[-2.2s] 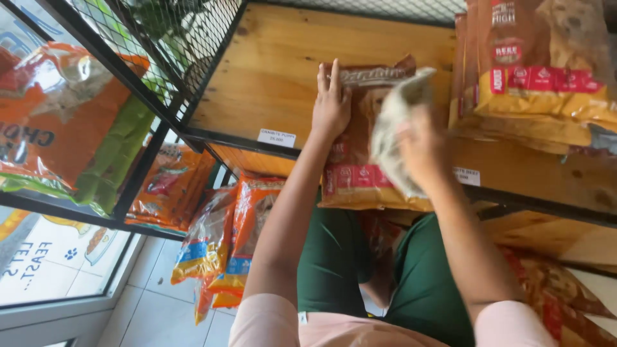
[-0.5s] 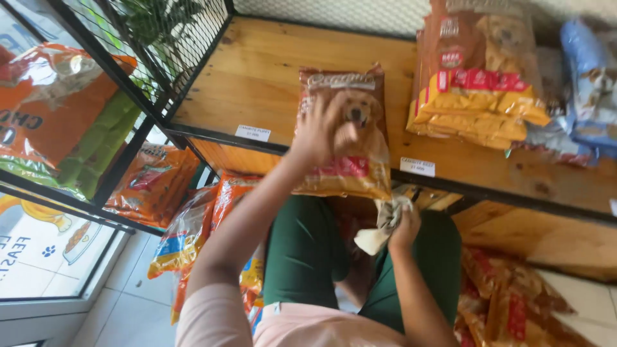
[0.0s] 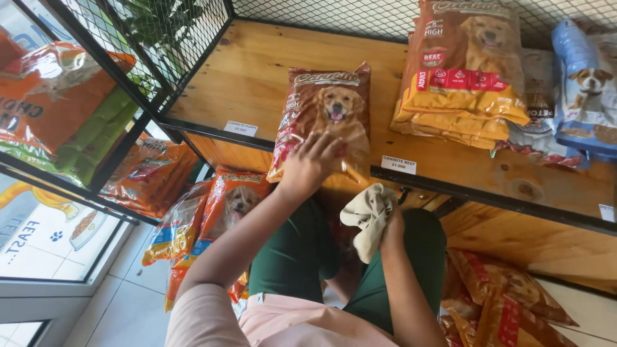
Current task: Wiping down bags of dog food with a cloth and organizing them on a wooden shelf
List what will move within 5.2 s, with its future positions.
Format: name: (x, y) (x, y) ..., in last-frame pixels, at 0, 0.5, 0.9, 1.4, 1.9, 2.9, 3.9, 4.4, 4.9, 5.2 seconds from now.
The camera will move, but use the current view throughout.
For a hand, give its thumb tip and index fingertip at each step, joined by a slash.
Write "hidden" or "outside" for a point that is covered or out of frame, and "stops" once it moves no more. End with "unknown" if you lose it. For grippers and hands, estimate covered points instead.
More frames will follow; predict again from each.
beige cleaning cloth: (369, 218) (371, 220) (366, 214) (313, 158) (325, 100) (332, 64) (309, 188) (284, 154) (300, 172) (281, 132)
brown and yellow Canibite dog food bag: (323, 125) (313, 102) (315, 125) (308, 127) (297, 124) (295, 121) (301, 125) (304, 121) (307, 131) (319, 137)
left hand: (331, 167)/(342, 137) (271, 112)/(268, 110) (284, 152)/(276, 147) (305, 145)/(290, 115) (302, 143)/(285, 116) (300, 144)/(284, 118) (317, 209)/(296, 173) (320, 160)/(309, 143) (310, 162)/(312, 159) (293, 148)/(289, 148)
right hand: (391, 198)/(381, 195) (385, 190)/(379, 195) (383, 193)/(381, 192) (318, 143)/(320, 128) (329, 85)/(329, 87) (327, 62)/(329, 63) (323, 180)/(318, 170) (323, 177)/(312, 175) (315, 178)/(308, 179) (323, 183)/(317, 185)

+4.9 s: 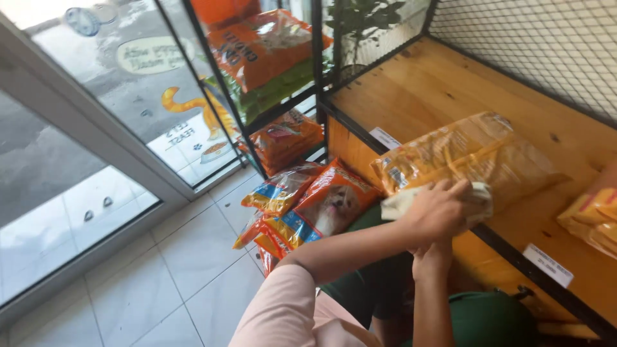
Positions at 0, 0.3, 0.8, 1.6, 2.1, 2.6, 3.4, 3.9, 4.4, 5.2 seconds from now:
beige cleaning cloth: (439, 202) (436, 153) (434, 121) (507, 113) (494, 131) (449, 106) (437, 99) (485, 152) (448, 191) (444, 110)
brown and yellow Canibite dog food bag: (463, 166) (473, 178) (478, 173) (487, 188) (479, 188) (482, 182) (510, 138) (479, 175) (477, 187) (486, 196)
left hand: (457, 200)/(461, 198) (439, 174)/(434, 172) (447, 122)/(433, 121) (548, 139)/(551, 131) (506, 152)/(516, 143) (451, 114)/(448, 106) (440, 100)/(437, 97) (472, 161)/(465, 156) (471, 250)/(476, 241) (459, 101)/(452, 99)
right hand: (443, 215)/(431, 210) (450, 225)/(436, 221) (457, 227)/(445, 219) (457, 236)/(445, 227) (452, 233)/(438, 230) (452, 235)/(448, 213) (484, 200)/(504, 169) (399, 237)/(404, 214) (472, 264)/(455, 243) (467, 242)/(474, 239)

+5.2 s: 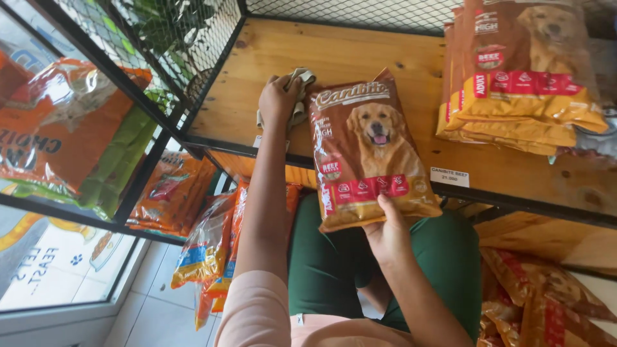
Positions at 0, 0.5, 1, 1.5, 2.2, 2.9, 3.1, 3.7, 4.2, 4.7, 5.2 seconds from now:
beige cleaning cloth: (294, 94) (299, 95) (300, 99) (298, 100) (301, 98) (299, 99) (295, 100) (288, 89) (281, 93) (292, 99) (300, 102)
brown and yellow Canibite dog food bag: (371, 152) (423, 171) (566, 58) (574, 42) (574, 45) (571, 46) (555, 63) stops
brown and yellow Canibite dog food bag: (569, 328) (569, 328) (569, 328) (569, 328) (569, 328) (569, 328) (569, 328) outside outside outside outside
left hand: (301, 81)/(294, 81) (305, 82)/(299, 81) (306, 86)/(299, 84) (304, 85)/(297, 83) (305, 82)/(298, 82) (305, 84)/(297, 82) (298, 84)/(289, 87) (290, 67)/(287, 72) (281, 72)/(275, 80) (291, 85)/(286, 89) (301, 87)/(294, 90)
right hand: (382, 199)/(386, 190) (476, 232)/(476, 213) (589, 96)/(570, 90) (607, 76)/(571, 70) (582, 91)/(611, 67) (472, 124)/(507, 101) (479, 150)/(513, 120) outside outside outside outside

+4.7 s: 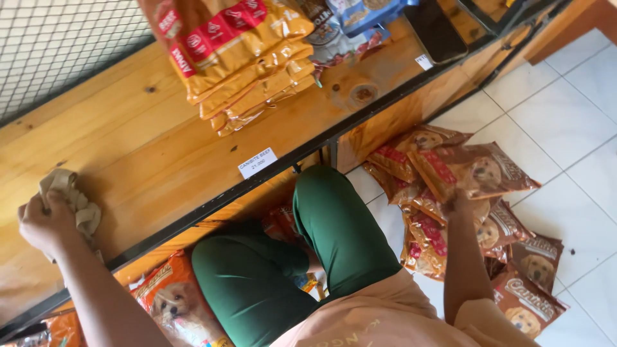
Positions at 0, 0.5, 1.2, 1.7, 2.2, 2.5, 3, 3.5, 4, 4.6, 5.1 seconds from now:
beige cleaning cloth: (69, 204) (67, 207) (67, 210) (67, 212) (49, 221) (54, 209) (90, 156) (103, 137) (32, 176) (156, 186) (109, 157)
brown and yellow Canibite dog food bag: (472, 173) (452, 180) (380, 221) (151, 179) (88, 227) (105, 220) (100, 212) (106, 204) (101, 207) (111, 216) (75, 250)
left hand: (50, 195)/(51, 202) (49, 196)/(48, 203) (53, 198)/(47, 196) (57, 201)/(49, 199) (20, 216)/(24, 215) (40, 210)/(39, 206) (79, 135)/(81, 140) (93, 133)/(96, 143) outside (215, 238)/(178, 215) (149, 264)/(143, 254)
right hand: (458, 189)/(456, 191) (475, 201)/(475, 195) (358, 181)/(353, 165) (219, 148)/(205, 136) (191, 213)/(158, 196) (203, 220)/(171, 203) (196, 224)/(175, 206) (197, 222)/(177, 205) (197, 221)/(173, 193) (181, 186)/(153, 185) (142, 167)/(107, 168)

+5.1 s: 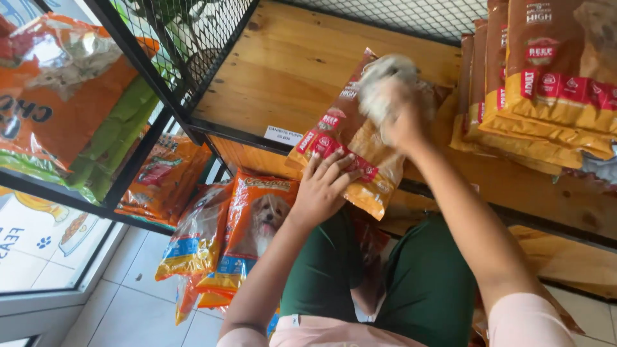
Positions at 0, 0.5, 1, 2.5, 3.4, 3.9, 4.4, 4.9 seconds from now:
beige cleaning cloth: (388, 89) (392, 78) (327, 106) (404, 185) (333, 186) (279, 175) (274, 178) (270, 183)
brown and yellow Canibite dog food bag: (366, 133) (363, 128) (368, 123) (393, 131) (379, 135) (381, 136) (387, 136) (390, 137)
left hand: (351, 180)/(359, 171) (351, 185)/(357, 165) (360, 186)/(358, 170) (438, 215)/(434, 195) (332, 184)/(327, 180) (279, 174)/(267, 172) (288, 178)/(274, 177) (280, 186)/(271, 183)
right hand: (389, 114)/(381, 94) (391, 101)/(389, 86) (337, 120)/(325, 111) (432, 211)/(440, 198) (385, 194)/(378, 194) (385, 192)/(382, 198) (392, 197)/(386, 204) (388, 203)/(377, 218)

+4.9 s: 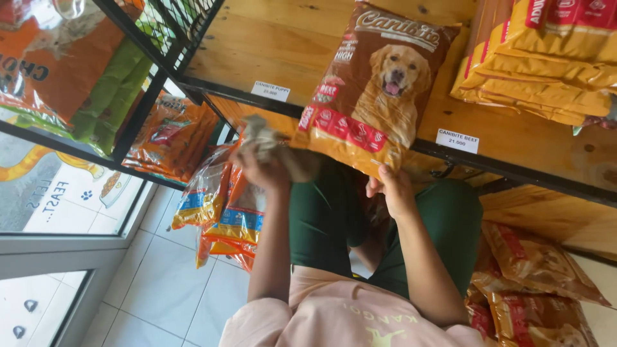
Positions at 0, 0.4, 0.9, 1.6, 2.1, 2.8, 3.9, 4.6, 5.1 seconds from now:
beige cleaning cloth: (268, 145) (343, 130) (344, 47) (345, 39) (344, 43) (315, 19) (349, 47) (381, 67) (310, 17)
brown and yellow Canibite dog food bag: (376, 89) (407, 98) (413, 95) (414, 122) (410, 63) (374, 93) (394, 101) (395, 99) (396, 96)
left hand: (278, 148)/(269, 145) (353, 116)/(349, 105) (350, 9)/(340, 10) (338, 6)/(332, 3) (343, 21)/(346, 13) (316, 2)/(307, 1) (363, 45)/(353, 35) (386, 67)/(386, 53) outside
right hand: (384, 163)/(373, 179) (431, 171)/(420, 179) (428, 178)/(417, 167) (420, 189)/(428, 176) (470, 78)/(462, 63) (367, 158)/(346, 123) (430, 160)/(413, 135) (444, 156)/(448, 159) (442, 158)/(444, 167)

